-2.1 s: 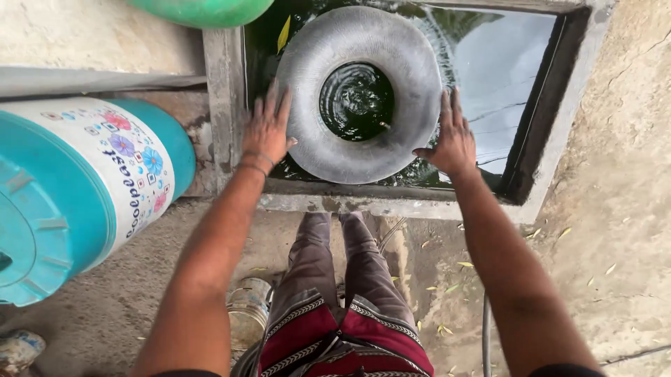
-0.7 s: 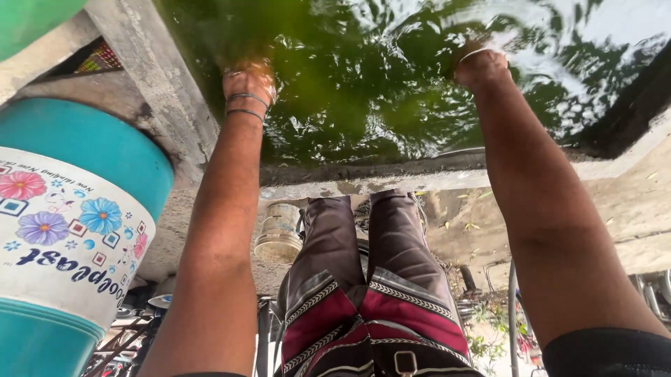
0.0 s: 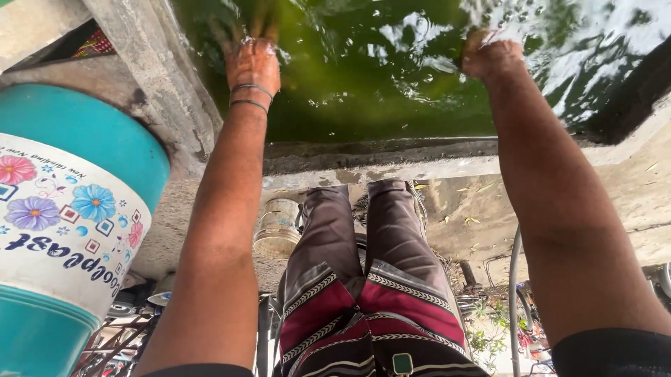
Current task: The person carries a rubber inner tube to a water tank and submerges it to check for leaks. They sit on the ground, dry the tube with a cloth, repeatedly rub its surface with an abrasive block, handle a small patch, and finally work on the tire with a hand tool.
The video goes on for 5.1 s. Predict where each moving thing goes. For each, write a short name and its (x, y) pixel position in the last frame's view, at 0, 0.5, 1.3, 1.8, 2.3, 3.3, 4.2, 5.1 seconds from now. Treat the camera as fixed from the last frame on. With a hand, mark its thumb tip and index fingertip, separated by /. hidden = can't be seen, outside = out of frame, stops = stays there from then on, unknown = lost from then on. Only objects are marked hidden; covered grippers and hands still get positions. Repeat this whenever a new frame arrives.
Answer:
black rubber inner tube: (367, 47) (359, 47) (346, 44) (336, 20) (363, 7) (259, 195) (139, 283) (176, 308)
left hand: (271, 63)/(277, 25) (266, 68)/(266, 15) (247, 52)/(253, 11) (242, 48)/(244, 13) (286, 98)/outside (251, 235)/(221, 168) (168, 277)/(139, 256) (167, 322)/(181, 306)
right hand: (455, 53)/(465, 42) (453, 57)/(466, 62) (448, 51)/(457, 54) (402, 70)/outside (446, 86)/outside (309, 303)/(314, 297) (317, 234)/(316, 222) (61, 254)/(52, 252)

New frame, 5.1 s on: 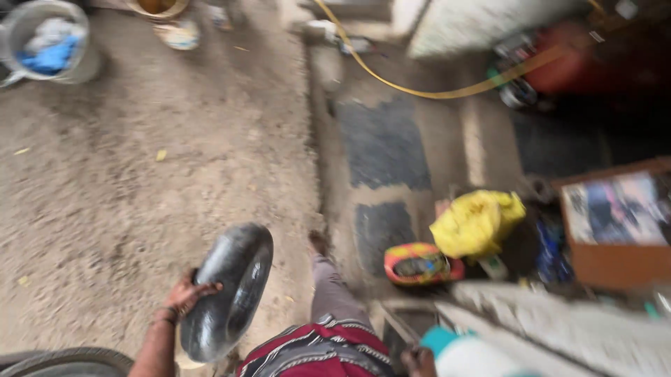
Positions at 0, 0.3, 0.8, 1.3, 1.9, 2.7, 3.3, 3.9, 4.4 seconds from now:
black rubber inner tube: (228, 291) (193, 302) (157, 306) outside outside outside outside outside outside
left hand: (221, 286)/(203, 269) (196, 295)/(163, 299) (138, 288)/(140, 314) outside outside outside outside outside outside
right hand: (396, 334)/(406, 343) (353, 211)/(359, 203) (210, 104)/(227, 107) (105, 102)/(119, 104) outside outside outside outside outside

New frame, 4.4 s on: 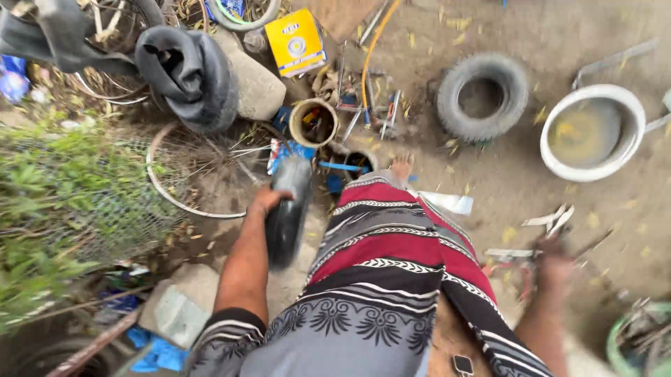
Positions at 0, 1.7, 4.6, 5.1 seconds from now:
black rubber inner tube: (288, 212) outside hidden hidden
tan cloth rag: (328, 82) hidden (313, 102) (290, 121)
left hand: (301, 192)/(285, 179) outside unknown
right hand: (533, 230)/(536, 230) (366, 57)/(375, 59) (307, 99)/(304, 107) (276, 115)/(273, 124)

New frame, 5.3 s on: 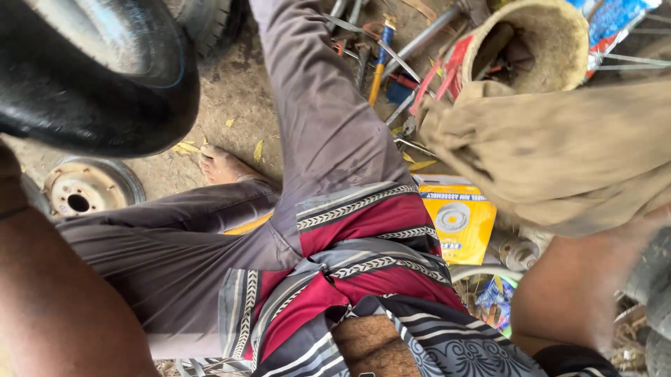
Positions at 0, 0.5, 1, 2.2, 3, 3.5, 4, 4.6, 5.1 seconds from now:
black rubber inner tube: hidden (98, 27) (211, 78) (261, 69) (252, 83) (238, 90) (250, 110) (243, 115) (248, 97)
tan cloth rag: (545, 152) (426, 109) (393, 18) (258, 140) (310, 128) (279, 86) (292, 38) (266, 99) (312, 156)
right hand: (571, 121)/(586, 99) (410, 94)/(411, 81) (398, 31)/(392, 13) (270, 209)/(251, 199) (269, 212)/(241, 180) (223, 141)/(191, 113) outside (255, 191)/(283, 180) (345, 154)/(353, 170)

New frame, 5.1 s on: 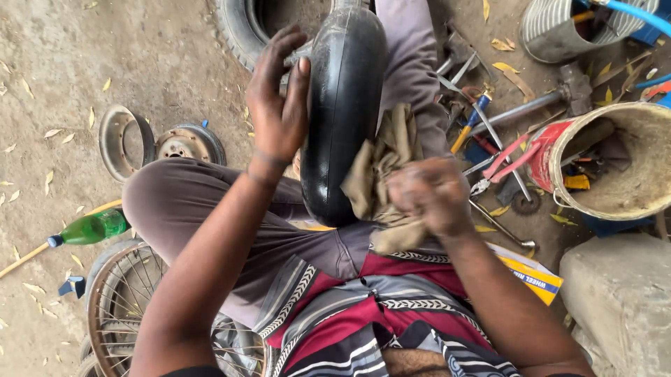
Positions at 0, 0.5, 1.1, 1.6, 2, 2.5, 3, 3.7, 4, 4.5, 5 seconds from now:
tan cloth rag: (388, 178) (295, 206) (415, 202) (399, 165) (397, 194) (415, 221) (368, 178) (415, 176) (402, 186) (445, 163) (407, 229)
left hand: (306, 66)/(304, 43) (249, 188)/(254, 161) (459, 223)/(434, 153) (422, 244)/(422, 159) (389, 244)/(414, 198) (350, 300)/(376, 259) (402, 265)/(381, 205) (421, 286)/(400, 215) (438, 303)/(443, 226) (392, 262)/(402, 240) (386, 296)/(393, 247)
right hand: (421, 184)/(420, 203) (272, 259)/(264, 198) (377, 173)/(368, 150) (410, 149)/(412, 123) (391, 195)/(390, 169) (413, 196)/(409, 157) (401, 253)/(397, 230) (424, 190)/(434, 169) (405, 190)/(402, 174) (470, 154)/(446, 152) (405, 232)/(399, 206)

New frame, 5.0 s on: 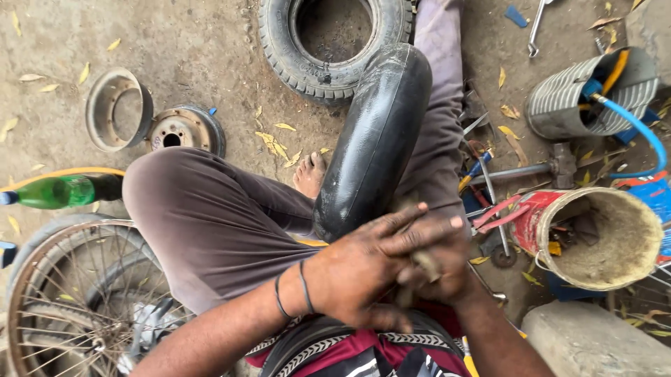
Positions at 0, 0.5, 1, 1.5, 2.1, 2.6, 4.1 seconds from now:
tan cloth rag: (421, 262) (432, 132) (436, 99) (420, 116) (404, 94) (404, 124) (506, 232)
left hand: (395, 325)/(411, 277) (354, 230)/(324, 143) (351, 233)/(324, 148) (348, 225)/(318, 138) (344, 231)/(312, 143) (346, 232)/(315, 145) (329, 246)/(302, 160)
right hand: (415, 264)/(410, 237) (361, 148)/(380, 99) (387, 125)/(385, 95) (379, 133)/(364, 121) (385, 97)/(379, 75) (383, 130)/(370, 105) (487, 207)/(494, 214)

